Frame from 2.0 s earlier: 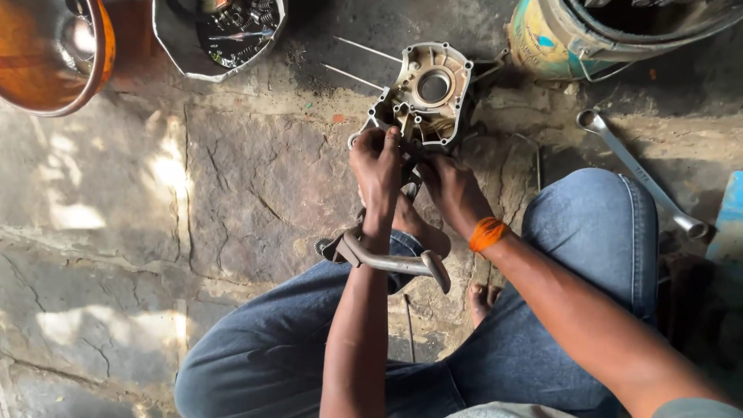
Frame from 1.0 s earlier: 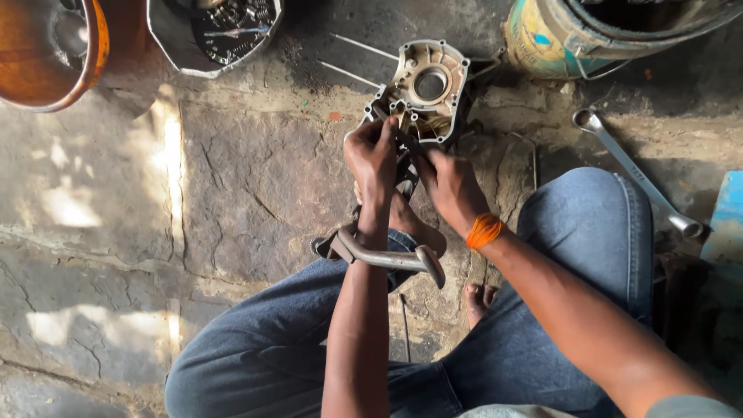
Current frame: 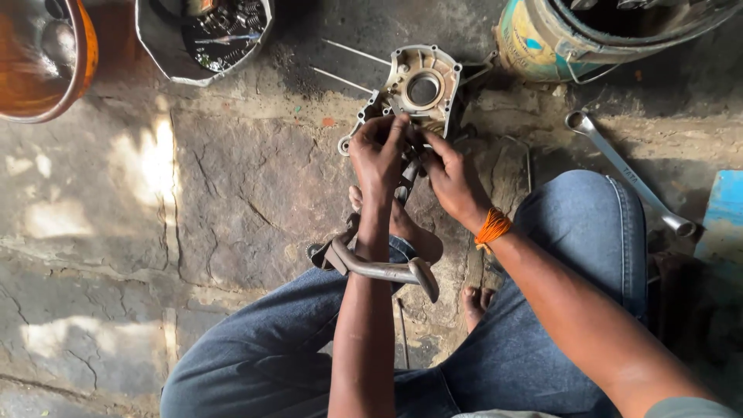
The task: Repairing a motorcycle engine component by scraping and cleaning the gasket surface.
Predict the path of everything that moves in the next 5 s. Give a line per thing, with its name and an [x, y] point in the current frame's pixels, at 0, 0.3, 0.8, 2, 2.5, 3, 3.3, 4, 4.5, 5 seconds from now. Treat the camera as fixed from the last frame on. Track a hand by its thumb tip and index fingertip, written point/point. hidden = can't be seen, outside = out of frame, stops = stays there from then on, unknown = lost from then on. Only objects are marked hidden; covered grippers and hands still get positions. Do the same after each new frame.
flat metal scraper blade: [414, 132] [407, 132] [408, 141] [411, 158] [405, 142] [410, 156] [408, 155] [432, 127] [411, 129] [413, 137]
left hand: [399, 116]/[397, 120] [356, 111]/[375, 110] [394, 117]/[402, 124] [401, 124]/[401, 123] [396, 123]/[398, 123] [397, 122]/[399, 127] [396, 127]/[400, 126] [373, 134]/[371, 118] [394, 176]/[385, 182] [379, 179]/[378, 190]
right hand: [430, 149]/[425, 130] [425, 157]/[414, 141] [421, 156]/[413, 140] [416, 174]/[411, 165] [414, 165]/[407, 159] [417, 162]/[408, 158] [413, 171]/[407, 161] [437, 157]/[437, 136] [421, 160]/[422, 136] [424, 167]/[426, 146]

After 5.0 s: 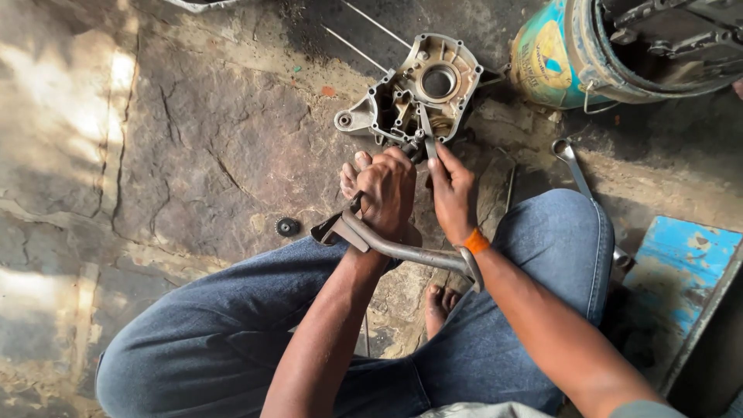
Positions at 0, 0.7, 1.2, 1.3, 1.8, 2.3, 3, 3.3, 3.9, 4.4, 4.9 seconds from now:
flat metal scraper blade: [426, 130] [429, 124] [424, 121] [425, 121] [426, 121] [428, 116] [432, 133] [417, 124] [416, 138] [416, 140] [411, 132]
right hand: [432, 162]/[435, 142] [431, 154]/[435, 134] [428, 152]/[430, 132] [427, 152]/[430, 132] [429, 152]/[429, 131] [429, 154]/[436, 133] [447, 159]/[452, 133] [431, 160]/[429, 133] [434, 174]/[429, 152] [434, 173]/[428, 150] [432, 169]/[422, 145]

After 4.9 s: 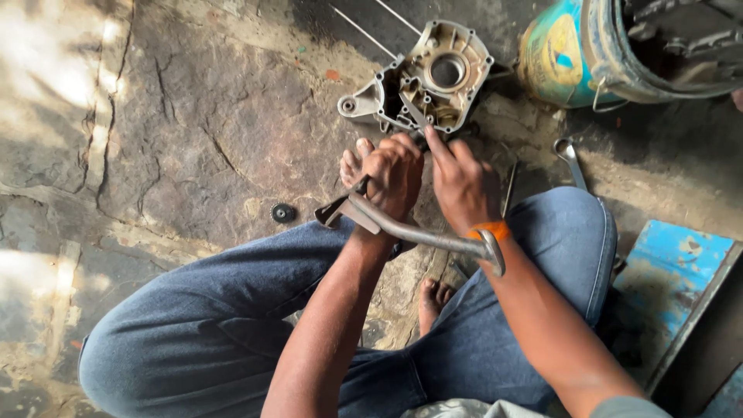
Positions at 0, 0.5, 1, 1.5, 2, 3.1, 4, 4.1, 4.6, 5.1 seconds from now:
flat metal scraper blade: [416, 114] [409, 121] [437, 95] [410, 111] [416, 117] [426, 118] [427, 119] [429, 117] [413, 119] [430, 117]
left hand: [389, 148]/[384, 145] [395, 153]/[385, 141] [404, 141]/[383, 147] [425, 143]/[377, 98] [415, 134]/[385, 114] [388, 147]/[393, 112] [384, 141]/[392, 106] [386, 142]/[392, 107] [389, 147]/[390, 117] [389, 147]/[391, 116]
right hand: [435, 155]/[427, 128] [437, 160]/[424, 135] [460, 98]/[449, 95] [424, 109]/[417, 102] [434, 121]/[418, 114] [441, 123]/[422, 112] [445, 126]/[428, 112] [444, 125]/[427, 112] [439, 124]/[420, 116] [446, 121]/[431, 109]

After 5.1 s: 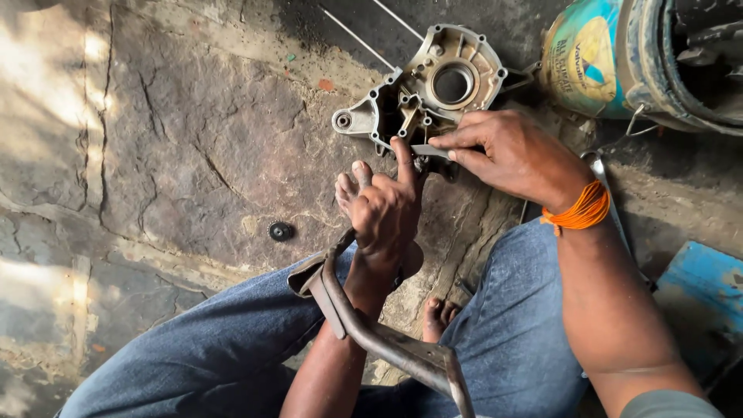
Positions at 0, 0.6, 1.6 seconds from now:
left hand: [389, 174]/[390, 140] [411, 165]/[386, 140] [411, 162]/[375, 139]
right hand: [449, 157]/[433, 141] [449, 159]/[429, 142] [438, 174]/[425, 152]

